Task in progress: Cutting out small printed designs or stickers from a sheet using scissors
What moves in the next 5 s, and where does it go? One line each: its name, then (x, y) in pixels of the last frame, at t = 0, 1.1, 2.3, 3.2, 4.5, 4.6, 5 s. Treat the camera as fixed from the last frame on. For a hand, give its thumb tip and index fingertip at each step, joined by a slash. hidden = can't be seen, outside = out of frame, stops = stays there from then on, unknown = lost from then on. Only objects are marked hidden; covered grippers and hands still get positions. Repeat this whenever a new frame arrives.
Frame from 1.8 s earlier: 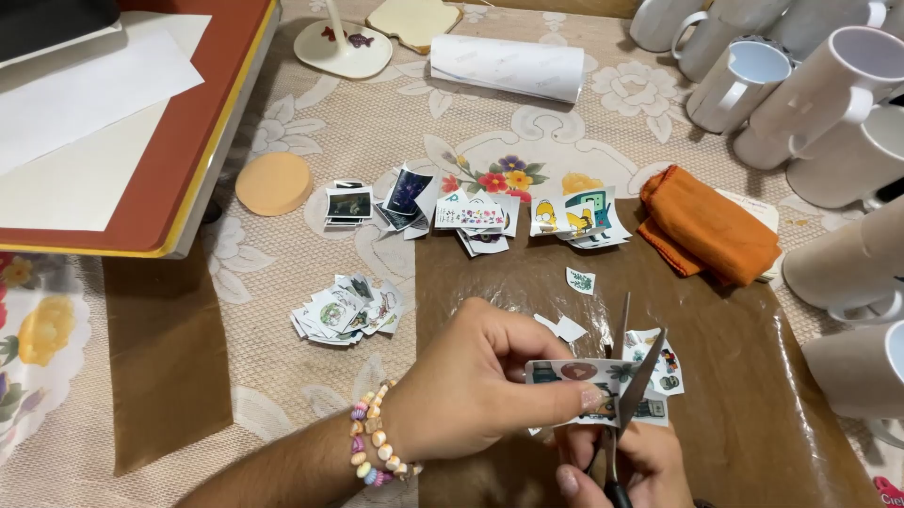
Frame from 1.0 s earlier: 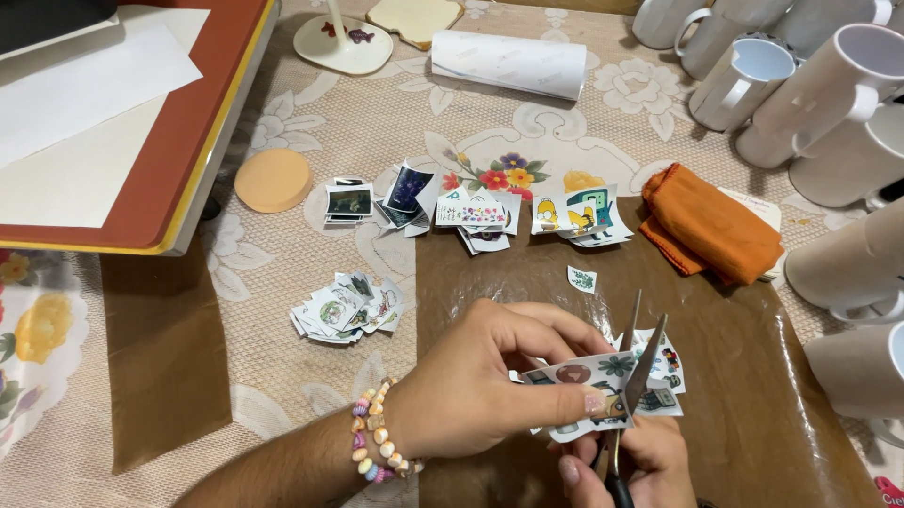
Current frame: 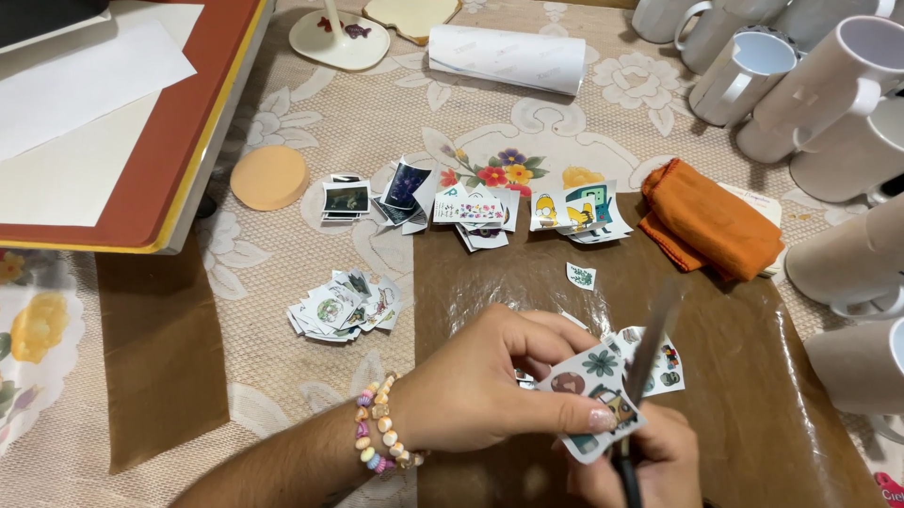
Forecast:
black-handled scissors: (630, 406) (594, 432) (603, 424) (615, 423) (623, 418) (624, 417) (621, 405)
sticker sheet with teal thermos design: (593, 399) (578, 365) (575, 386) (584, 397) stops
left hand: (609, 426)/(593, 410) (589, 358)/(569, 363) (588, 380)/(586, 376) (593, 388)/(583, 386) (596, 398)/(580, 401) (596, 395)/(571, 403) (594, 393)/(588, 391)
right hand: (568, 431)/(567, 417) (530, 471)/(566, 475) (546, 462)/(579, 477) (559, 459)/(556, 460) (573, 465)/(605, 424) (573, 465)/(603, 424) (561, 453)/(560, 441)

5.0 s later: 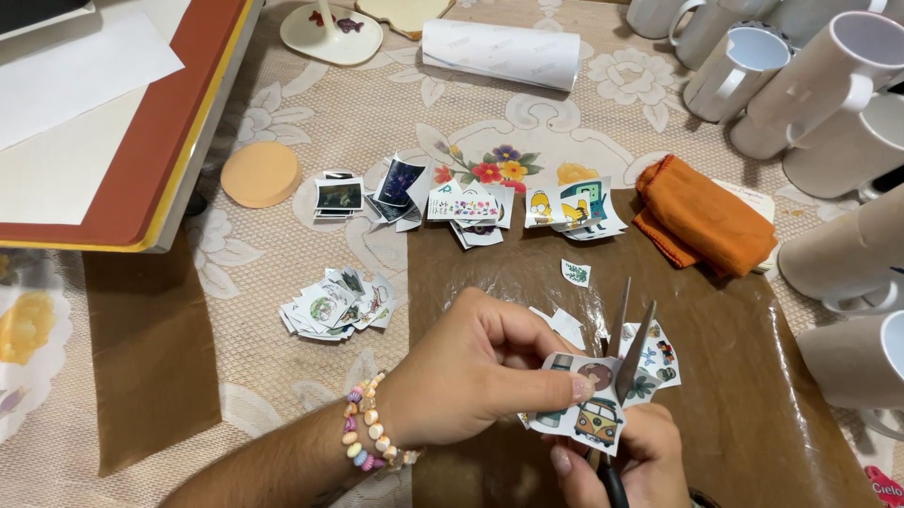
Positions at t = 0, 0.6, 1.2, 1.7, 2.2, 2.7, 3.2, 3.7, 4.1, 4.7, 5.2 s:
black-handled scissors: (616, 402) (653, 414) (667, 400) (574, 440) (596, 431) (595, 431) (595, 427) (599, 426) (606, 423) (595, 419) (592, 412)
sticker sheet with teal thermos design: (579, 401) (576, 381) (597, 376) (587, 358) (599, 378) (597, 378) (597, 378) (595, 390) (599, 394) (580, 400) (578, 400)
left hand: (589, 392)/(583, 390) (586, 373)/(576, 372) (576, 372)/(568, 370) (571, 356)/(564, 344) (583, 375)/(583, 367) (587, 377)/(582, 382) (584, 374)/(581, 368) (592, 391)/(583, 411) (593, 393)/(582, 413) (584, 362)/(579, 365) (579, 363)/(577, 363)
right hand: (556, 451)/(555, 439) (602, 457)/(588, 440) (618, 450)/(612, 368) (508, 500)/(539, 472) (525, 484)/(562, 473) (530, 473)/(563, 473) (535, 461)/(565, 478) (552, 458)/(582, 437) (550, 451)/(565, 454) (546, 458)/(564, 457) (542, 459)/(571, 473)

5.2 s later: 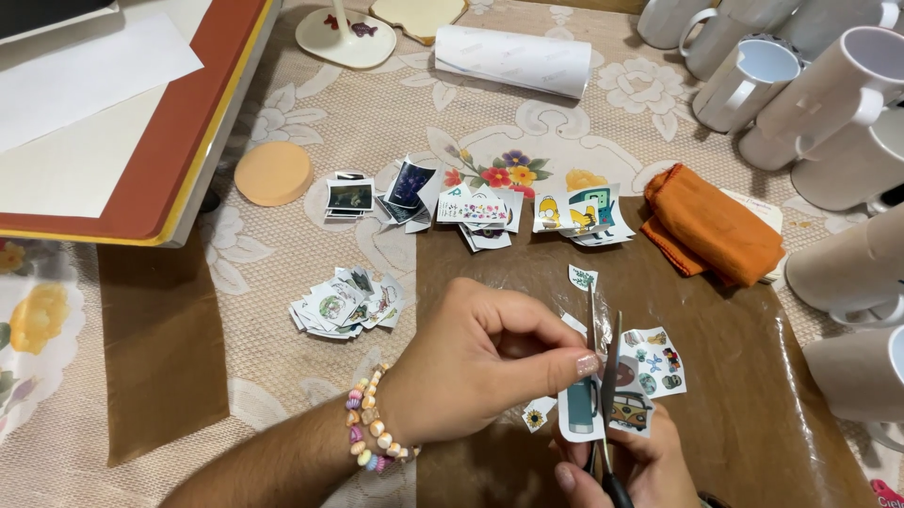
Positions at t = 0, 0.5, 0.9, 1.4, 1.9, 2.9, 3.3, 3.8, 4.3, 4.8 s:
black-handled scissors: (602, 415) (607, 412) (624, 412) (628, 410) (628, 401) (627, 394) (703, 386) (660, 396) (595, 416) (600, 414)
sticker sheet with teal thermos design: (590, 401) (596, 399) (615, 410) (619, 413) (622, 409) (624, 404) (574, 413) (590, 358) (578, 380) (582, 387)
camper van sticker: hidden hidden (668, 408) (673, 398) (674, 386) (577, 332) stops
left hand: (593, 364)/(590, 364) (595, 364)/(590, 366) (602, 387)/(587, 396) (594, 391)/(589, 396) (599, 394)/(586, 410) (602, 388)/(585, 394) (576, 396)/(607, 394) (586, 354)/(580, 345) (581, 370)/(561, 373) (586, 381)/(568, 385)
right hand: (552, 459)/(580, 474) (559, 466)/(582, 463) (568, 457)/(561, 411) (568, 455)/(589, 465) (568, 449)/(598, 469) (564, 433)/(589, 460) (611, 413)/(653, 416) (601, 441)/(613, 409) (541, 459)/(572, 455) (550, 453)/(577, 461)

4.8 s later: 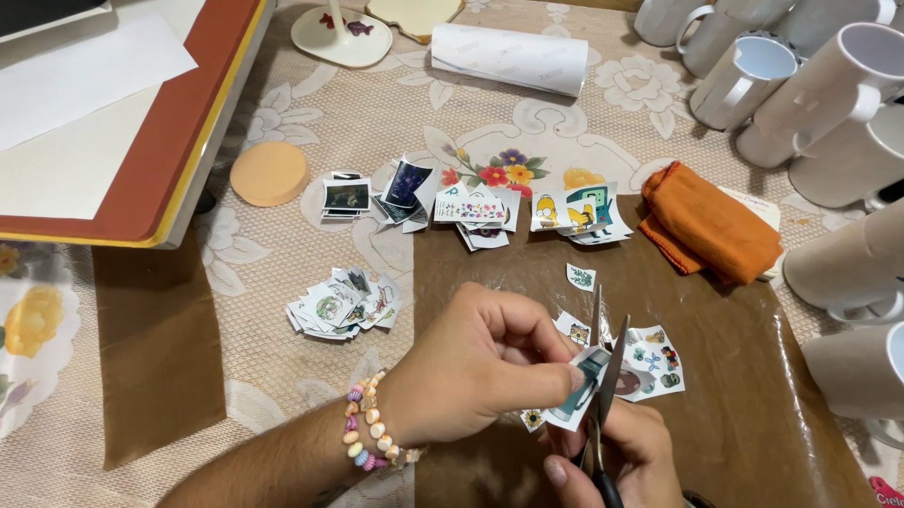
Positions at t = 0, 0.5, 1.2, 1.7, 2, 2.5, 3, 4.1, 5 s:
black-handled scissors: (597, 415) (601, 413) (605, 409) (609, 404) (610, 402) (831, 364) (711, 352) (730, 367) (785, 367)
sticker sheet with teal thermos design: (579, 388) (582, 393) (586, 394) (592, 391) (594, 387) (550, 358) hidden hidden hidden
sticker sheet with flower and butterfly designs: (653, 361) (653, 361) (653, 361) (653, 361) (653, 361) (653, 361) (653, 361) (632, 352) (607, 354)
left hand: (583, 382)/(566, 386) (588, 389)/(573, 394) (586, 386)/(577, 388) (593, 388)/(586, 392) (594, 387)/(593, 389) (550, 360)/(537, 363) (565, 469)/(572, 326) (608, 381)/(596, 322) (612, 387)/(572, 406)
right hand: (548, 454)/(575, 462) (551, 455)/(579, 460) (554, 450)/(578, 460) (554, 443)/(582, 458) (552, 442)/(579, 453) (772, 404)/(782, 409) (675, 376)/(693, 377) (665, 367)/(701, 379) (706, 397)/(730, 393)

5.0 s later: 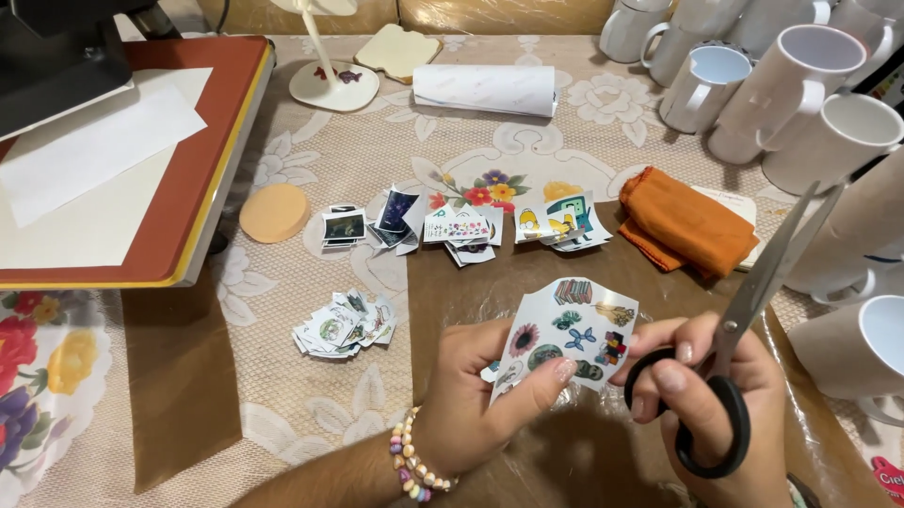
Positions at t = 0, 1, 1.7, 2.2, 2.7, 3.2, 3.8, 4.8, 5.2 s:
black-handled scissors: (727, 336) (609, 381) (580, 420) (585, 418) (585, 415) (586, 414) (592, 415) (604, 410) (604, 408)
sticker sheet with flower and butterfly designs: (568, 339) (521, 332) (543, 327) (563, 370) (562, 368) (560, 362) (554, 370) (557, 372) (557, 379)
left hand: (565, 364)/(535, 386) (540, 340)/(528, 358) (547, 342)/(528, 356) (559, 385)/(562, 375) (561, 383)/(564, 374) (557, 380)/(554, 383) (551, 366)/(554, 360) (558, 363)/(557, 359) (561, 372)/(563, 364)
right hand: (661, 371)/(685, 366) (541, 420)/(583, 413) (528, 461)/(563, 450) (531, 474)/(570, 465) (530, 468)/(569, 463) (534, 454)/(576, 459) (546, 454)/(565, 431) (568, 452)/(604, 407) (558, 446)/(563, 430)

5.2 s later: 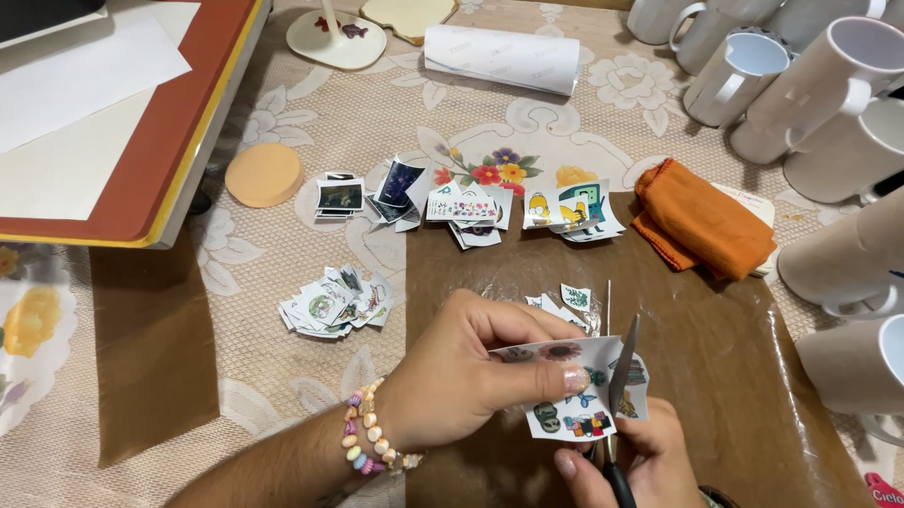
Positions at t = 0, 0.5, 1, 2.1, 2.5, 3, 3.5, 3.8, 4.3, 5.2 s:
black-handled scissors: (612, 413) (608, 413) (600, 415) (613, 413) (620, 404) (623, 398) (584, 441) (568, 440) (571, 401) (678, 355)
sticker sheet with flower and butterfly designs: (576, 387) (570, 392) (546, 398) (554, 386) (573, 401) (600, 419) (531, 408) (518, 425) (447, 396) hidden
sticker strip with book design: hidden hidden hidden hidden hidden (668, 383) (545, 352) (530, 362) (529, 288) (571, 351)
left hand: (584, 381)/(584, 370) (579, 387)/(561, 390) (571, 396)/(549, 391) (581, 372)/(571, 347) (578, 356)/(573, 356) (590, 381)/(576, 378) (516, 350)/(515, 361) (519, 376)/(550, 367) (524, 304)/(541, 282) (555, 371)/(589, 344)
right hand: (561, 449)/(566, 432) (565, 457)/(578, 414) (559, 465)/(573, 463) (565, 449)/(566, 437) (572, 426)/(603, 447) (571, 441)/(583, 394) (558, 449)/(588, 466) (550, 455)/(585, 470) (554, 423)/(576, 427) (598, 366)/(647, 377)

